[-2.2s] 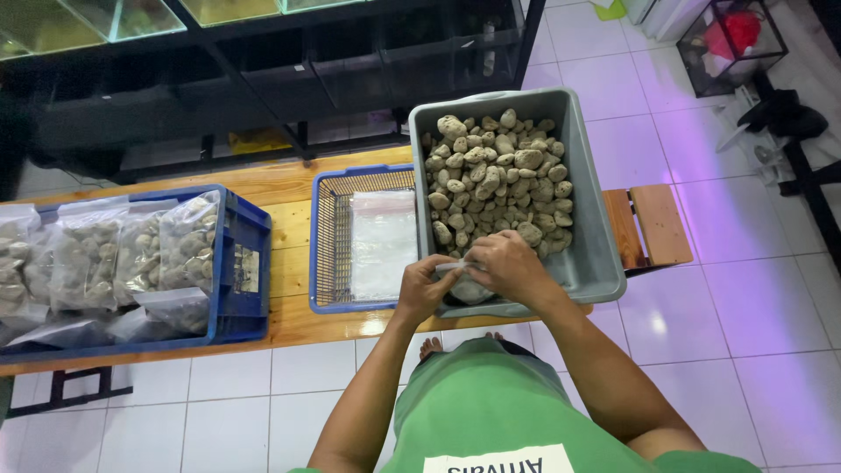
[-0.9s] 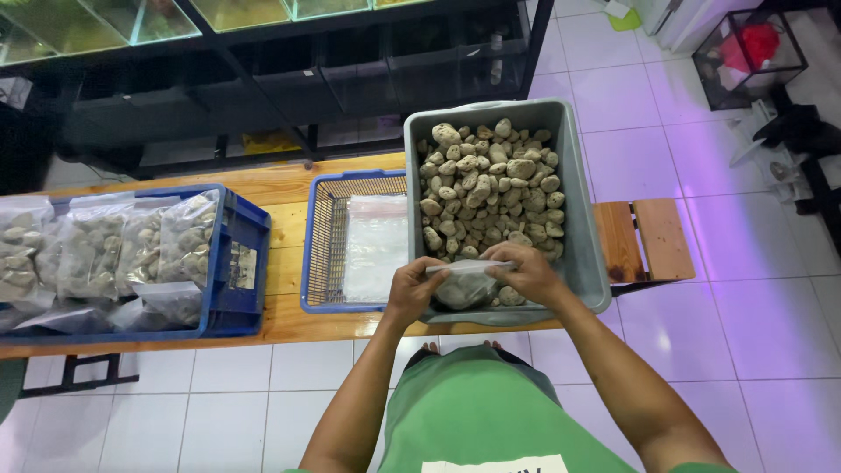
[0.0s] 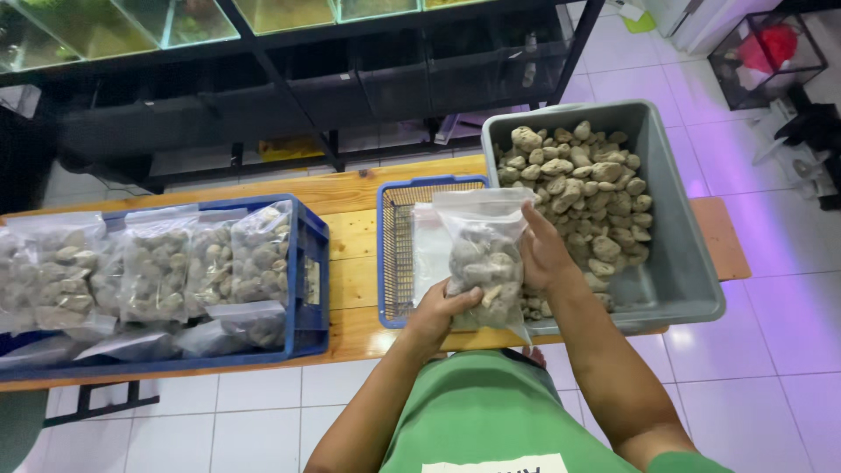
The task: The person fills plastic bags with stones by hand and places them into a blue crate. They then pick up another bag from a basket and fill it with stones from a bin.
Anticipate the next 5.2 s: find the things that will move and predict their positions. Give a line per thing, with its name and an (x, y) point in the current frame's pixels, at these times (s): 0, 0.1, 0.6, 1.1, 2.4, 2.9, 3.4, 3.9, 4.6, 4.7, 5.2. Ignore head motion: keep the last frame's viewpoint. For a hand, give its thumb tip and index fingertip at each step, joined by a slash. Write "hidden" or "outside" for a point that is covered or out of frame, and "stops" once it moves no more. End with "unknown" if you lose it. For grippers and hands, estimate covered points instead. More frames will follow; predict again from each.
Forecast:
clear zip bag full of stones: (485, 263) (466, 272) (443, 284) (420, 293) (281, 314) (262, 281) (222, 310) (259, 252) (255, 263) stops
left hand: (487, 300)/(486, 289) (474, 308)/(469, 290) (444, 322)/(439, 307) (413, 332)/(404, 315) (225, 352)/(239, 343) (228, 319)/(234, 304) (166, 301)/(213, 281) (236, 254)/(237, 234) (215, 256)/(206, 221) (220, 255)/(209, 221) (234, 257)/(217, 226)
right hand: (511, 207)/(487, 206) (487, 207)/(490, 223) (466, 249)/(451, 248) (430, 271)/(418, 268) (287, 272)/(288, 278) (251, 250)/(249, 249) (212, 343)/(136, 366) (261, 299)/(228, 295) (218, 245)/(222, 212) (220, 246)/(227, 212) (233, 245)/(241, 212)

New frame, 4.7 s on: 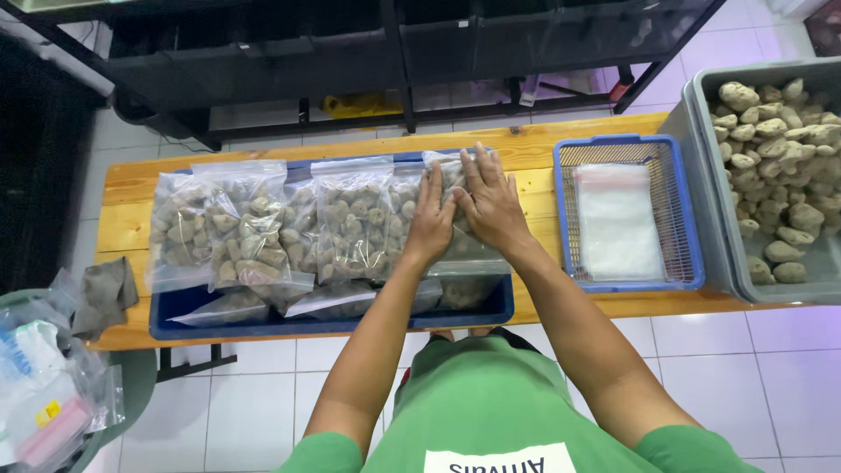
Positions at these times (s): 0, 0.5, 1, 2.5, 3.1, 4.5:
clear zip bag: hidden hidden hidden (681, 214) (682, 235) outside
left hand: (456, 207)/(439, 170) (469, 210)/(453, 176) (575, 212)/(569, 175) (663, 215)/(683, 203) (594, 229)/(575, 218) outside
right hand: (456, 198)/(462, 160) (474, 196)/(477, 161) (612, 223)/(574, 184) (720, 221)/(696, 214) (753, 249)/(753, 252) outside

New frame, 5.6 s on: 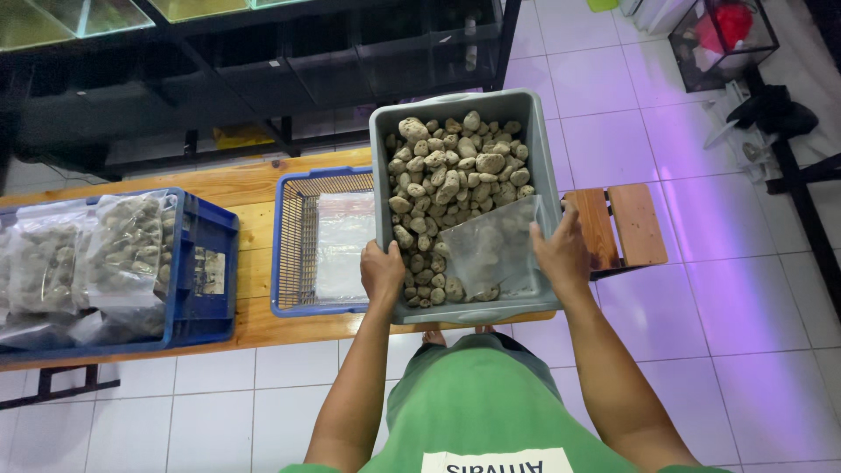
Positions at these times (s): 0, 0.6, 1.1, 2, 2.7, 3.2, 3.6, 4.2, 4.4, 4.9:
clear zip bag: (493, 250) (498, 252) (498, 255) (502, 256) (523, 277) (521, 283) (518, 281) (517, 251) (516, 249) (519, 256)
gray plastic bin of stones: (467, 205) (469, 207) (467, 209) (466, 209) (472, 222) (472, 222) (471, 222) (469, 190) stops
left hand: (393, 251)/(382, 252) (397, 257)/(383, 262) (396, 258)/(383, 264) (390, 269)/(386, 270) (393, 297)/(389, 291) (393, 296)/(389, 290) (390, 295)/(388, 288) (389, 267)/(386, 261) (390, 266)/(385, 259) (389, 274)/(386, 267)
right hand: (536, 236)/(565, 211) (543, 247)/(564, 242) (549, 254)/(567, 239) (558, 261)/(568, 260) (560, 282)/(572, 278) (558, 280)/(572, 275) (557, 280)/(572, 275) (553, 249)/(563, 250) (554, 250)/(562, 249) (556, 260)/(563, 258)

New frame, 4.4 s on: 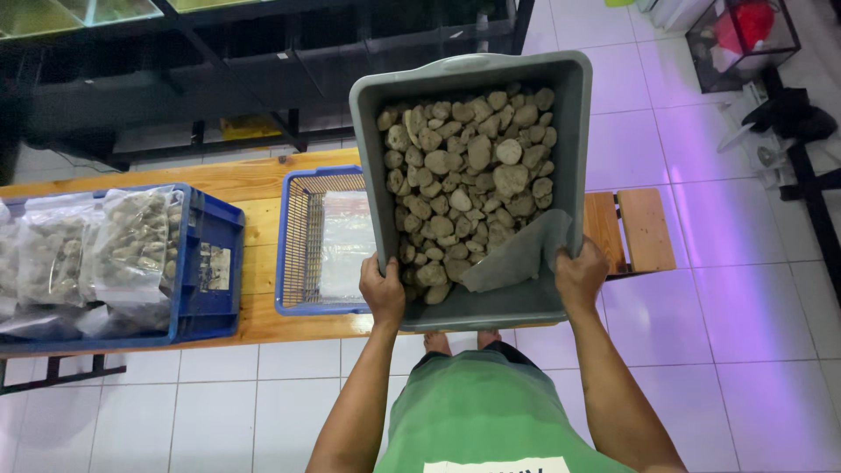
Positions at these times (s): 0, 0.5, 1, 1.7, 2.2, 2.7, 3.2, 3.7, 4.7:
clear zip bag: (522, 254) (524, 261) (557, 263) (547, 266) (543, 260) (483, 192) (436, 227) (435, 257) (442, 272)
left hand: (394, 268)/(389, 261) (392, 277)/(390, 269) (391, 262)/(389, 260) (394, 252)/(393, 263) (405, 253)/(384, 249) (407, 246)/(401, 234) (453, 289)/(442, 283) (435, 280)/(435, 276) (461, 314)/(420, 230)
right hand: (560, 256)/(569, 256) (562, 266)/(569, 265) (562, 259)/(571, 251) (566, 259)/(575, 258) (550, 255)/(549, 225) (543, 191)/(550, 191) (453, 285)/(460, 288) (476, 267)/(480, 269) (500, 256)/(509, 242)

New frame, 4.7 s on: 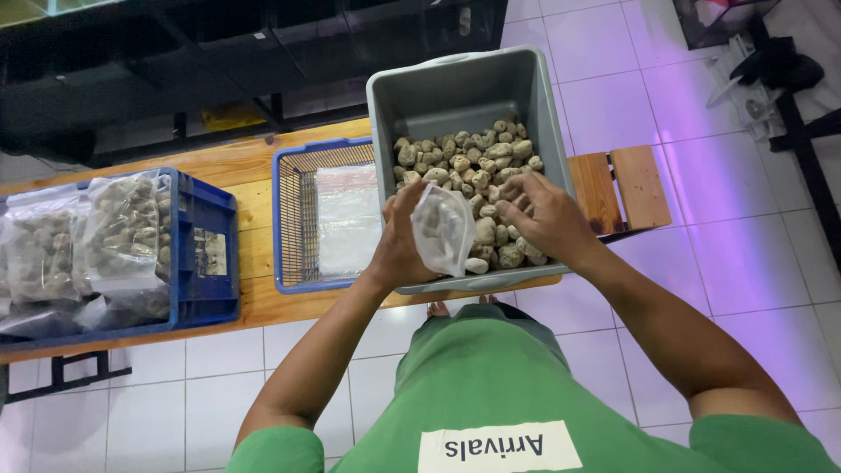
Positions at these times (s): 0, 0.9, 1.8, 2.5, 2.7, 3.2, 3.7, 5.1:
clear zip bag: (443, 230) (441, 223) (405, 212) (396, 210) (385, 212) (393, 217) (390, 221) (391, 229)
left hand: (465, 271)/(418, 188) (464, 268)/(415, 185) (439, 251)/(372, 163) (430, 248)/(364, 161) (420, 252)/(356, 162) (425, 257)/(364, 169) (428, 263)/(360, 171) (421, 273)/(370, 186)
right hand: (499, 211)/(508, 197) (444, 238)/(449, 208) (466, 233)/(466, 220) (445, 176)/(449, 170) (460, 218)/(462, 216) (432, 199)/(452, 165) (445, 214)/(446, 205) (461, 248)/(460, 236)

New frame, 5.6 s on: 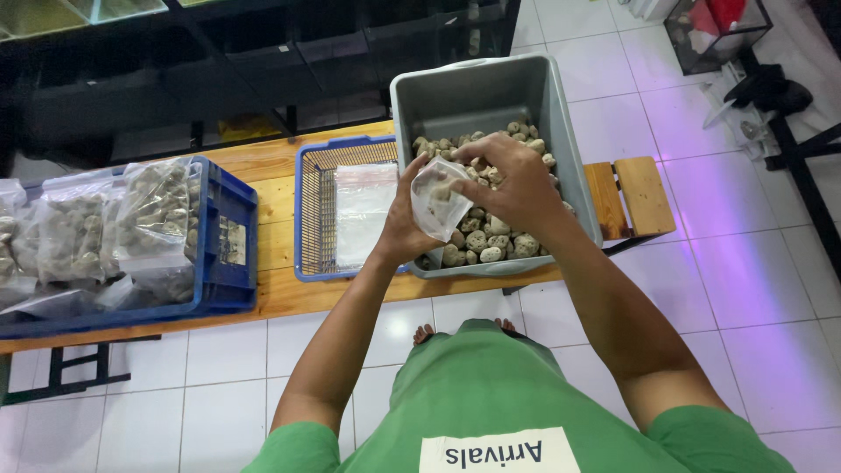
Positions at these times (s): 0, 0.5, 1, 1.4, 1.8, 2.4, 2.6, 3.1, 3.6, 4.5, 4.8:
small beige stone: hidden hidden hidden (504, 237) (491, 223) (464, 194) hidden hidden hidden hidden hidden
left hand: (468, 245)/(429, 157) (452, 248)/(414, 155) (449, 246)/(410, 161) (457, 252)/(420, 163) (460, 252)/(423, 166) (466, 250)/(432, 162) (461, 249)/(428, 161) (453, 249)/(411, 166) (463, 247)/(420, 166) stops
right hand: (449, 188)/(456, 161) (495, 234)/(502, 218) (500, 225)/(508, 212) (505, 204)/(501, 189) (496, 263)/(500, 241) (456, 214)/(450, 191) (466, 176)/(472, 161) (499, 213)/(504, 207) (477, 180)/(483, 169) (485, 197)/(482, 171) (480, 168)/(478, 157)

